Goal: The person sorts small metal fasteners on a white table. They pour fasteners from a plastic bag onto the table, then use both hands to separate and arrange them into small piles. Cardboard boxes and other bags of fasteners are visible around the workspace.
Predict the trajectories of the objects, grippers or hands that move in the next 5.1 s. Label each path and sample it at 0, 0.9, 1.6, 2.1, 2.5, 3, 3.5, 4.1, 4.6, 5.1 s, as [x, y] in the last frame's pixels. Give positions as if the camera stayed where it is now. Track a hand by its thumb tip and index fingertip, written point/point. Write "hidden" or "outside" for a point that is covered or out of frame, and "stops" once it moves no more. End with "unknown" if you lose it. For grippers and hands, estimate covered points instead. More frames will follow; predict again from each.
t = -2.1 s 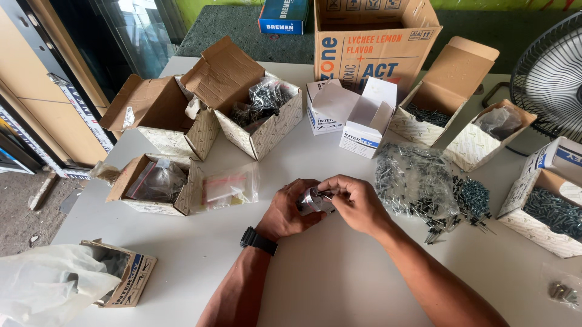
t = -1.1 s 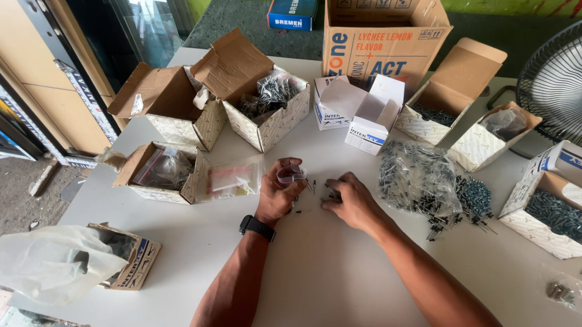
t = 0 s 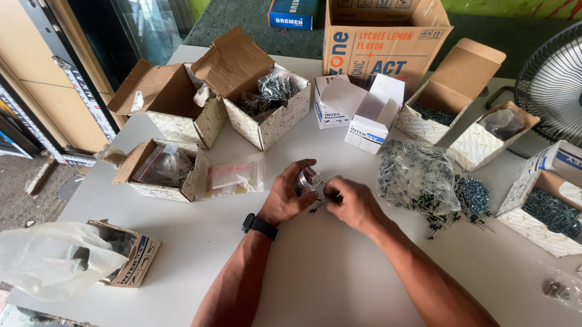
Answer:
small clear zip bag: [306, 181] [309, 186] [275, 167] [308, 183] [310, 183] [309, 186] [303, 179] [302, 178] [306, 182] [309, 183]
few black-headed rivets: [324, 200] [320, 184] hidden hidden [329, 198] [327, 206] [327, 206] [320, 203] [327, 184] [313, 176]
left hand: [316, 197]/[314, 168] [324, 201]/[321, 177] [285, 173]/[279, 150] [316, 193]/[313, 157] [314, 197]/[319, 163] [314, 198]/[321, 167] [311, 193]/[313, 163] [311, 191]/[312, 163] [312, 195]/[315, 175] [319, 196]/[314, 178]
right hand: [328, 203]/[327, 190] [326, 184]/[326, 169] [301, 196]/[299, 167] [333, 217]/[317, 205] [334, 205]/[336, 207] [332, 175]/[336, 166] [344, 208]/[346, 186] [324, 204]/[324, 200] [335, 190]/[337, 189] [318, 179]/[318, 168]

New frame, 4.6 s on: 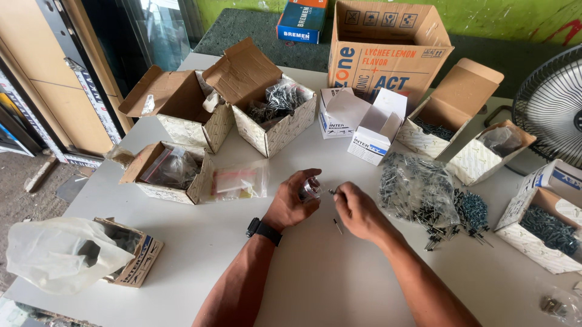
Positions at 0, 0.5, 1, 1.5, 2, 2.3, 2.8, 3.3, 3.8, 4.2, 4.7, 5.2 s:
small clear zip bag: [309, 189] [312, 190] [308, 189] [311, 190] [310, 186] [323, 181] [325, 182] [320, 149] stops
few black-headed rivets: [331, 192] [318, 182] hidden hidden hidden hidden hidden hidden hidden hidden hidden hidden
single black-headed rivet: [337, 226] [337, 226] [333, 224] [313, 186] hidden hidden hidden hidden hidden hidden hidden hidden
bunch of black-headed rivets: [436, 236] [436, 236] [436, 236] [436, 236] [436, 236] [436, 236] [436, 236] [436, 236] [436, 236] [431, 236] [426, 235] [420, 235]
left hand: [315, 202]/[318, 182] [322, 203]/[318, 186] [314, 204]/[320, 177] [315, 205]/[320, 177] [315, 203]/[316, 170] [316, 190]/[320, 179] [318, 183]/[312, 192] [305, 173]/[299, 160] [319, 193]/[321, 182] [325, 194]/[323, 186] [330, 204]/[327, 196] [329, 202]/[326, 194]
right hand: [338, 198]/[339, 197] [321, 186]/[322, 175] [332, 223]/[334, 219] [324, 180]/[322, 179] [322, 189]/[320, 189] [324, 180]/[327, 177] [330, 191]/[331, 182] [332, 154]/[335, 149] [342, 252]/[344, 227] [406, 242]/[423, 218] [385, 222]/[413, 200] [412, 243]/[413, 224]

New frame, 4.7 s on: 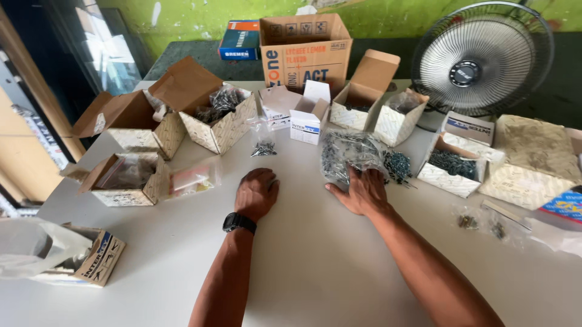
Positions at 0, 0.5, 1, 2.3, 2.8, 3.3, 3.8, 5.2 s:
bunch of black-headed rivets: [362, 191] [360, 194] [354, 201] [339, 202] [336, 202] [335, 206] [342, 203] [335, 211]
left hand: [278, 181]/[275, 176] [279, 181]/[276, 176] [280, 187]/[278, 178] [324, 227]/[319, 196] [324, 223]/[326, 196] [323, 219]/[334, 189] [321, 224]/[336, 202] [323, 217]/[327, 205]
right hand: [326, 186]/[348, 165] [353, 201]/[351, 186] [341, 206]/[360, 179] [335, 223]/[338, 198] [333, 217]/[339, 191] [329, 225]/[338, 192] [341, 214]/[365, 183] [337, 228]/[341, 198]

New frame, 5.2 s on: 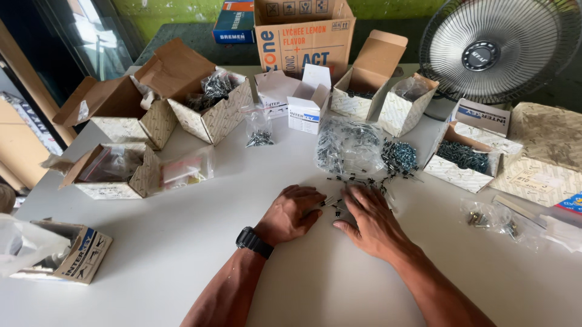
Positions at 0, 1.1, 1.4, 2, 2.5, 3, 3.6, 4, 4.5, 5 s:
bunch of black-headed rivets: [335, 205] [329, 212] [335, 211] [335, 209] [328, 210] [324, 214] [327, 214] [325, 214] stops
left hand: [321, 212]/[325, 199] [319, 215]/[326, 204] [319, 211]/[324, 205] [320, 216]/[324, 212] [319, 219]/[324, 209] [317, 221]/[322, 208] [317, 221]/[325, 207] [315, 221]/[325, 207] [310, 224]/[316, 207] [317, 220]/[318, 215]
right hand: [336, 223]/[342, 191] [340, 218]/[334, 195] [351, 216]/[343, 189] [351, 205]/[350, 180] [349, 202]/[349, 179] [334, 208]/[327, 185] [349, 209]/[343, 177] [348, 215]/[344, 178] [336, 222]/[326, 186] [333, 218]/[328, 186]

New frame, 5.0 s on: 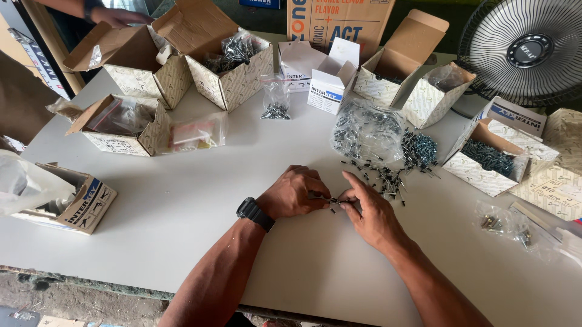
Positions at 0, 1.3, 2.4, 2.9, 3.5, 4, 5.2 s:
left hand: [328, 205]/[330, 200] [322, 204]/[325, 199] [322, 205]/[327, 194] [313, 198]/[325, 194] stops
right hand: [345, 205]/[345, 172] [347, 205]/[353, 167] [337, 214]/[348, 168] [340, 218]/[348, 171] [345, 214]/[349, 171] [340, 216]/[349, 170] [338, 215]/[347, 170]

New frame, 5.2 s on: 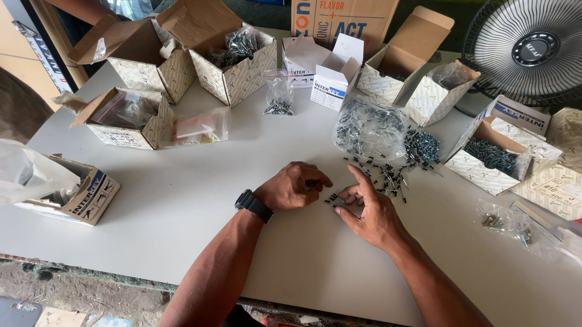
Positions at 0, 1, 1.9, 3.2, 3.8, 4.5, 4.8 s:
left hand: [314, 194]/[328, 190] [316, 194]/[329, 190] [329, 192]/[331, 189] stops
right hand: [340, 211]/[350, 167] [341, 211]/[351, 167] [344, 198]/[355, 162] stops

